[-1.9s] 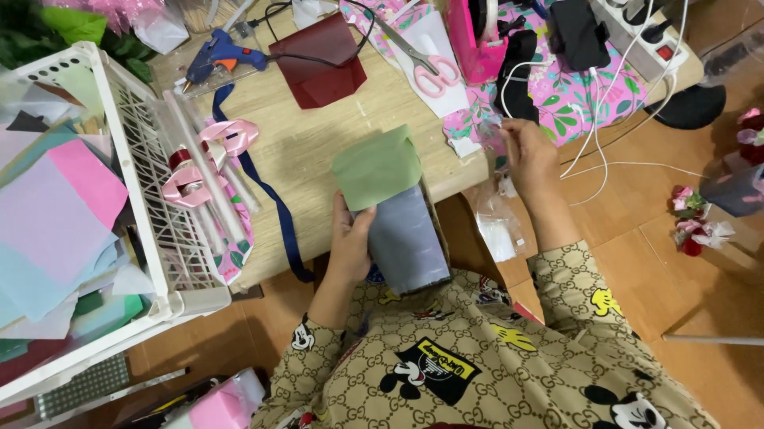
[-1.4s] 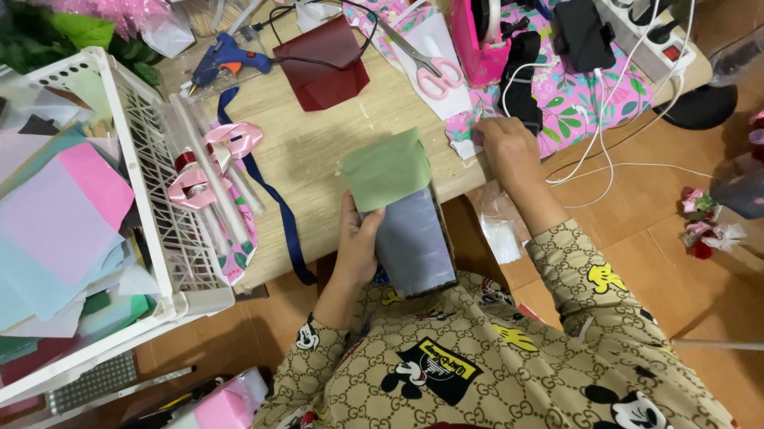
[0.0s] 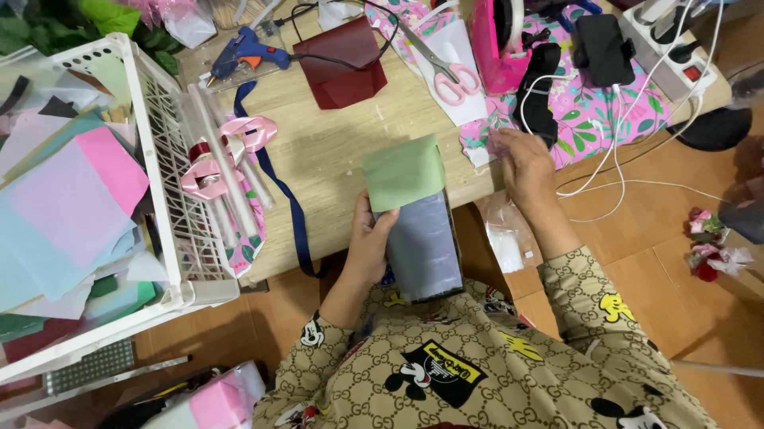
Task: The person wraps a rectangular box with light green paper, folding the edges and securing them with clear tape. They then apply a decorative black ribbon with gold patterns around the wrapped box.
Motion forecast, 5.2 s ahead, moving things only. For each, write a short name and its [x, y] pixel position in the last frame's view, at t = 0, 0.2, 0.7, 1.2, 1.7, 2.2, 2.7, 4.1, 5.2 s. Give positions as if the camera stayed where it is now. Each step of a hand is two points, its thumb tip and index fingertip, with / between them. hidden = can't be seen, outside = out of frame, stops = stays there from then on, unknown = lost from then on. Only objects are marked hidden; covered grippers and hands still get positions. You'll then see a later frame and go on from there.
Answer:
gray rectangular box: [420, 238] [418, 239] [418, 237] [417, 237] [418, 237] [418, 239] [416, 237] [435, 234] [432, 230]
light green wrapping paper: [403, 173] [401, 172] [400, 170] [398, 170] [399, 171] [397, 172] [395, 170] [423, 160] [440, 179]
left hand: [393, 206]/[384, 187] [389, 206]/[382, 188] [389, 203]/[381, 183] [386, 202]/[378, 185] [387, 203]/[379, 187] [385, 204]/[378, 190] [384, 203]/[376, 186] [433, 183]/[382, 142] [454, 244]/[369, 167]
right hand: [504, 149]/[493, 141] [517, 144]/[501, 145] [504, 134]/[514, 116] [519, 128]/[513, 113] [521, 128]/[529, 104] [497, 140]/[486, 139] [498, 155]/[493, 145] [449, 191]/[474, 144] [450, 207]/[481, 136]

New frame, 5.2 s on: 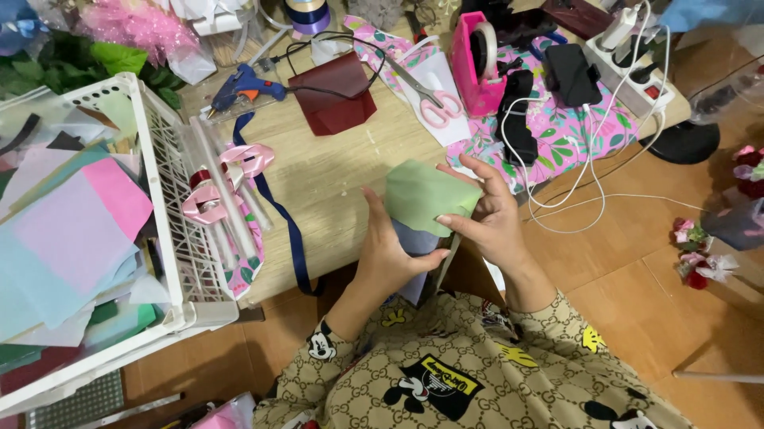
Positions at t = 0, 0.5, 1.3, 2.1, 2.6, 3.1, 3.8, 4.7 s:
gray rectangular box: [423, 244] [441, 257] [359, 206] [367, 210] [369, 209] [372, 211] [383, 194] [393, 208]
light green wrapping paper: [427, 195] [461, 219] [439, 192] [437, 206] [439, 204] [445, 212] [443, 172] [445, 180]
left hand: [445, 257]/[361, 187] [458, 270]/[402, 203] [417, 212]/[427, 196] [396, 220]/[402, 182] [406, 220]/[402, 180] [404, 227]/[398, 189] [409, 199]/[384, 132] [423, 245]/[410, 175]
right hand: [438, 221]/[463, 155] [495, 244]/[476, 168] [645, 151]/[718, 86] [427, 227]/[422, 193] [437, 232]/[442, 169] [447, 231]/[443, 194] [450, 208]/[464, 163] [451, 219]/[463, 163]

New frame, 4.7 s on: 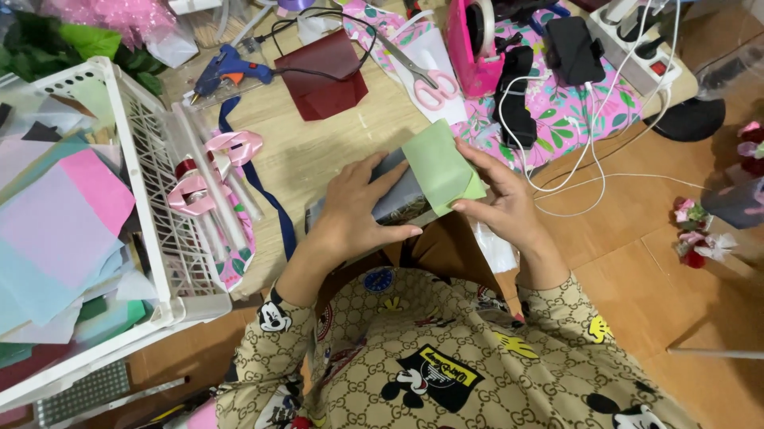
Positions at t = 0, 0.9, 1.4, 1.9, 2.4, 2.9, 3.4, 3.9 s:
gray rectangular box: [388, 197] [355, 203] [312, 195] [308, 195] [289, 242] [214, 369] outside outside
light green wrapping paper: [442, 167] [409, 173] [389, 169] [388, 168] [371, 206] [275, 293] [170, 407] outside
left hand: [419, 235]/[405, 162] [389, 222]/[374, 169] [401, 196]/[372, 153] [394, 193]/[370, 157] [378, 238]/[340, 199] [292, 320]/[238, 297] [195, 424]/[141, 417] outside
right hand: [448, 207]/[460, 148] [429, 193]/[429, 180] [410, 184]/[406, 177] [404, 180]/[402, 176] [481, 139]/[497, 79] [410, 164]/[375, 120] [200, 396]/[167, 403] [178, 420]/outside

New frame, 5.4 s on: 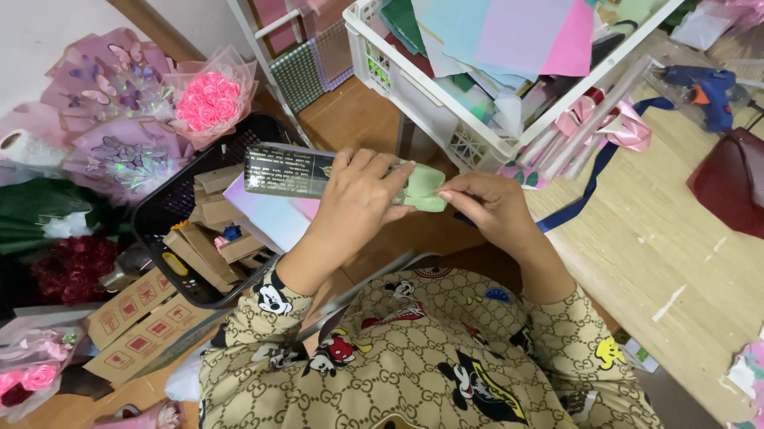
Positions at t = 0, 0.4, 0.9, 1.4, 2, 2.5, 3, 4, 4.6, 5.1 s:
gray rectangular box: [327, 176] [333, 174] [430, 214] [577, 270] [595, 276] [708, 270] [708, 288] [709, 332] [731, 360] [729, 363]
light green wrapping paper: [424, 188] [432, 192] [504, 253] [627, 334] [643, 340] outside outside outside outside outside
left hand: [407, 209]/[411, 168] [418, 217]/[422, 175] [473, 268]/[499, 224] [585, 330]/[631, 296] [601, 337]/[649, 302] [703, 345]/outside [756, 377]/outside outside outside/[762, 258] [733, 331]/[727, 262]
right hand: [442, 193]/[437, 191] [457, 186]/[450, 186] [592, 246]/[586, 234] outside outside outside outside outside [749, 329]/outside [734, 330]/outside

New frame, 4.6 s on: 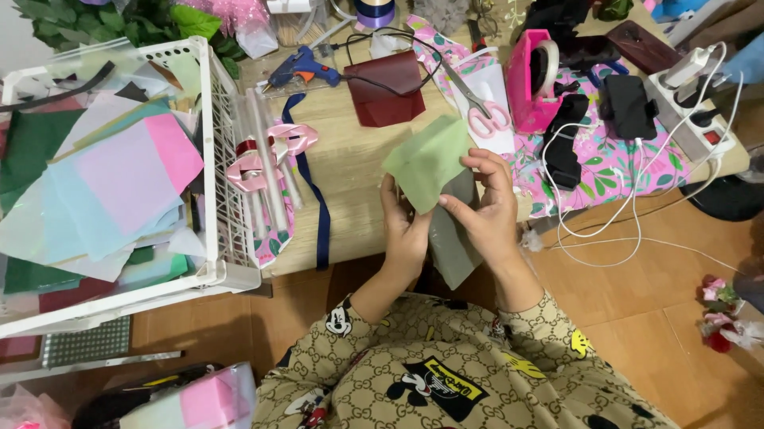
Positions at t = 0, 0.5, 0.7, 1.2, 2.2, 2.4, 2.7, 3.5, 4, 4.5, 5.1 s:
gray rectangular box: [451, 224] [454, 226] [451, 225] [427, 224] [431, 225] [433, 225] [434, 221] [443, 214] [439, 216] [437, 219] [432, 204]
light green wrapping paper: [426, 162] [419, 171] [418, 175] [379, 179] [376, 178] [377, 178] [381, 175] [389, 173] [387, 174] [386, 177] [376, 183]
left hand: [429, 191]/[394, 159] [434, 207]/[389, 176] [440, 203]/[378, 170] [394, 203]/[348, 176] [397, 203]/[369, 174] [398, 203]/[372, 174] [396, 203]/[369, 173] [397, 202]/[369, 173] [396, 202]/[367, 175] [390, 204]/[374, 178] [389, 216]/[373, 191]
right hand: [438, 197]/[468, 159] [435, 205]/[459, 164] [437, 202]/[467, 158] [411, 191]/[415, 165] [388, 186]/[390, 183] [390, 183]/[392, 182] [406, 169]/[404, 170] [519, 171]/[530, 168] [514, 177]/[520, 168] [514, 159]/[521, 140] [413, 212]/[389, 170]

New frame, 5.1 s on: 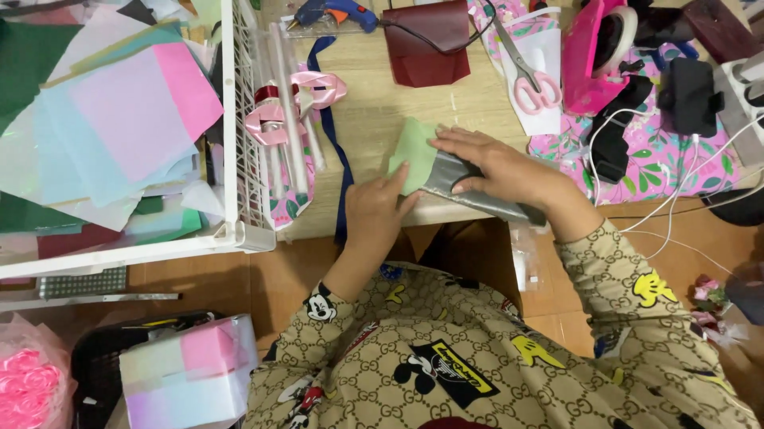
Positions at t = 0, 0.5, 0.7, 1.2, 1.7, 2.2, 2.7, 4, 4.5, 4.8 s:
gray rectangular box: [473, 186] [480, 186] [479, 184] [479, 182] [479, 185] [476, 182] [482, 185] [468, 136] [475, 136] [475, 136]
light green wrapping paper: [413, 155] [415, 151] [414, 151] [412, 153] [412, 155] [416, 155] [416, 158] [401, 197] [450, 181] [499, 186]
left hand: [421, 193]/[408, 163] [413, 180]/[408, 173] [413, 181]/[408, 172] [410, 186]/[410, 175] [413, 191]/[414, 176] [413, 192]/[413, 178] [413, 192]/[413, 177] [335, 170]/[352, 169] [401, 188]/[350, 147] [535, 272]/[514, 201]
right hand: [451, 193]/[431, 142] [433, 173]/[435, 161] [430, 172]/[433, 164] [437, 162]/[438, 163] [441, 149]/[444, 150] [610, 113]/[608, 106] [562, 169]/[567, 157] [474, 183]/[484, 138] [498, 199]/[511, 170] [526, 218]/[550, 197]

